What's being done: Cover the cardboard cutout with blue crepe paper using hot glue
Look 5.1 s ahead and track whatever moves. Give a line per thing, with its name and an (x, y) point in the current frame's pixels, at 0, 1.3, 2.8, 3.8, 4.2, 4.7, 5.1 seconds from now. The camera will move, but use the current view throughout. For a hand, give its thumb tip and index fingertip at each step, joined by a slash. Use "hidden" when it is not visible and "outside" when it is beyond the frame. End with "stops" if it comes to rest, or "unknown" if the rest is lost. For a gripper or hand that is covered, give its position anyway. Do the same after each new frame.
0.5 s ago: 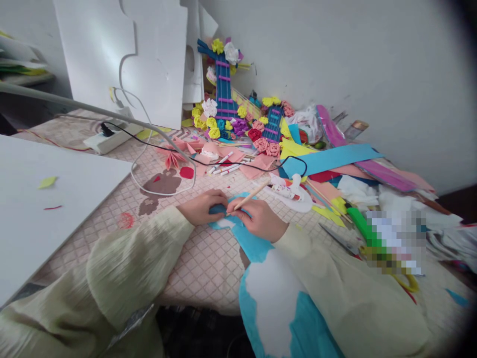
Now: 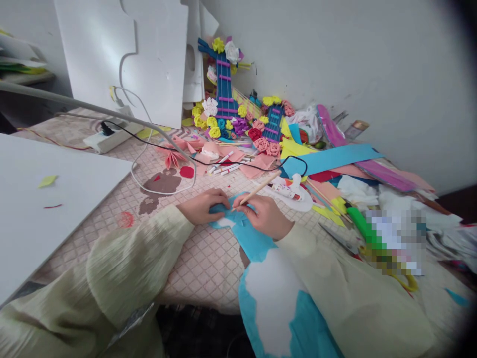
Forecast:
wooden stick: (254, 192) (327, 202) (340, 247) stops
left hand: (226, 215)/(231, 211) (226, 216)/(234, 218) (215, 209)/(209, 212) (225, 207)/(233, 203) (220, 222)/(229, 218) (227, 209)/(225, 210) (228, 212)/(226, 211)
right hand: (239, 207)/(234, 210) (328, 223)/(323, 218) (344, 256)/(334, 247) (328, 286)/(318, 272) (326, 283)/(317, 270) stops

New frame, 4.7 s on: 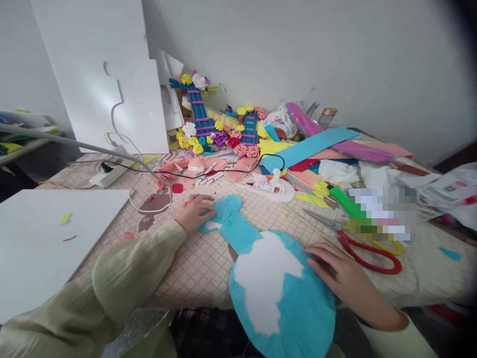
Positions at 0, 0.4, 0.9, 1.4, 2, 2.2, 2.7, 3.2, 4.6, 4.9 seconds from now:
wooden stick: (317, 230) (317, 230) (317, 230) (317, 230) (317, 230) (317, 230) (317, 230) (317, 230) (313, 180) (232, 186)
left hand: (214, 213)/(214, 215) (215, 216)/(214, 216) (216, 217)/(216, 217) (219, 218)/(217, 216) (218, 216)/(216, 215) (219, 216)/(217, 215) (219, 217)/(217, 215) (220, 217)/(216, 215) (212, 208)/(215, 205) (212, 218)/(216, 205)
right hand: (311, 262)/(304, 253) (310, 261)/(304, 254) (310, 260)/(304, 254) (311, 259)/(304, 254) (310, 259)/(304, 254) (310, 259)/(304, 254) (311, 259)/(305, 254) (311, 259)/(304, 254) (297, 198)/(291, 199) (225, 197)/(219, 200)

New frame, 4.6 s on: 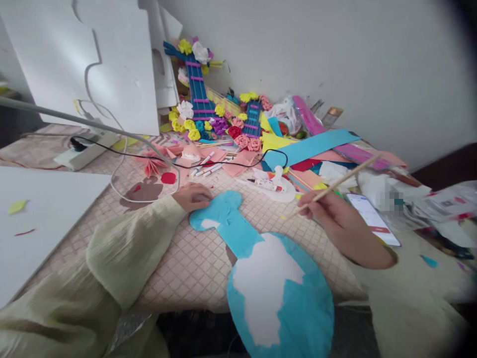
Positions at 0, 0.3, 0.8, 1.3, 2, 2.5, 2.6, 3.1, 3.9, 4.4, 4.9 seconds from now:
wooden stick: (333, 186) (237, 183) (230, 190) (229, 197) (230, 193) (230, 192) (229, 195) (229, 197) (230, 200) (235, 203) (241, 201)
left hand: (209, 204)/(212, 200) (208, 215)/(213, 200) stops
right hand: (311, 204)/(302, 203) (229, 195)/(223, 198) (224, 203)/(216, 206) (223, 206)/(217, 212) (223, 205)/(217, 209) (224, 204)/(217, 209) (224, 206)/(217, 210) (224, 208)/(218, 212) (222, 211)/(212, 215) (228, 212)/(219, 214) (230, 211)/(222, 213)

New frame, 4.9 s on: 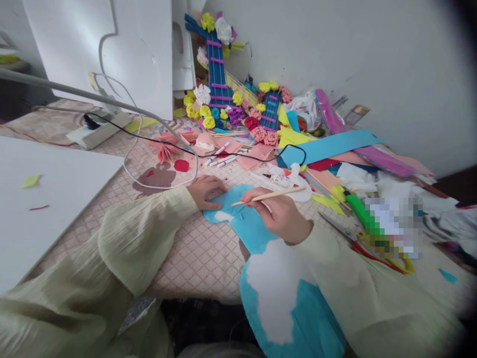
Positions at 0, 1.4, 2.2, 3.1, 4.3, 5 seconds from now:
wooden stick: (268, 196) (354, 210) hidden hidden hidden hidden
white hot glue gun: (288, 181) (288, 181) (288, 181) hidden (282, 225) (276, 224)
left hand: (221, 208)/(225, 192) (219, 189)/(224, 185) (238, 220)/(243, 204) (240, 217)/(233, 210) (235, 210)/(233, 212) (234, 210)/(234, 213)
right hand: (252, 205)/(243, 207) (349, 208)/(346, 207) (299, 175)/(286, 172) unknown

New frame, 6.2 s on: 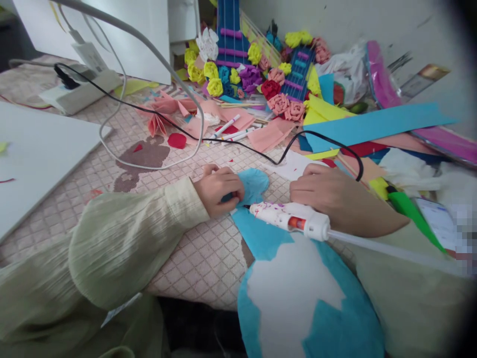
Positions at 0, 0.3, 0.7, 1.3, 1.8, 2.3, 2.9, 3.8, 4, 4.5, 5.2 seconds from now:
wooden stick: hidden hidden hidden hidden hidden hidden (407, 247) (421, 242) (455, 271) (290, 165) (288, 208)
white hot glue gun: (291, 219) (293, 217) (298, 216) (303, 210) (344, 186) (291, 162) (296, 168) stops
right hand: (290, 206)/(310, 216) (291, 206)/(312, 214) (296, 207)/(314, 214) (310, 203)/(325, 210) (345, 188)/(341, 187) (308, 168)/(291, 152) (389, 202)/(376, 198) (414, 247)/(421, 268) (462, 251)/(437, 273) (317, 195)/(307, 191) (319, 215)/(302, 209)

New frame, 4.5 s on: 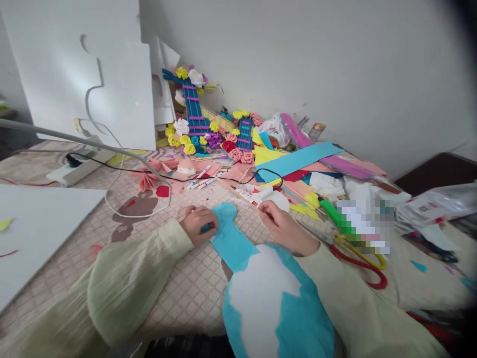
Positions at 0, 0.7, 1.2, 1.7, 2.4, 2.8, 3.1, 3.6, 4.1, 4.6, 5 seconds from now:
wooden stick: (244, 197) (253, 228) (251, 228) (255, 227) (256, 225) (257, 225) (259, 224) (253, 227) stops
right hand: (263, 214)/(258, 212) (272, 228)/(262, 226) (270, 227)/(264, 227) (273, 226)/(268, 226) (276, 224)/(271, 224) (276, 224)/(272, 225) (278, 222)/(274, 223) (272, 225)/(267, 225) (272, 224)/(267, 223) (272, 226)/(268, 225) (274, 225)/(271, 224)

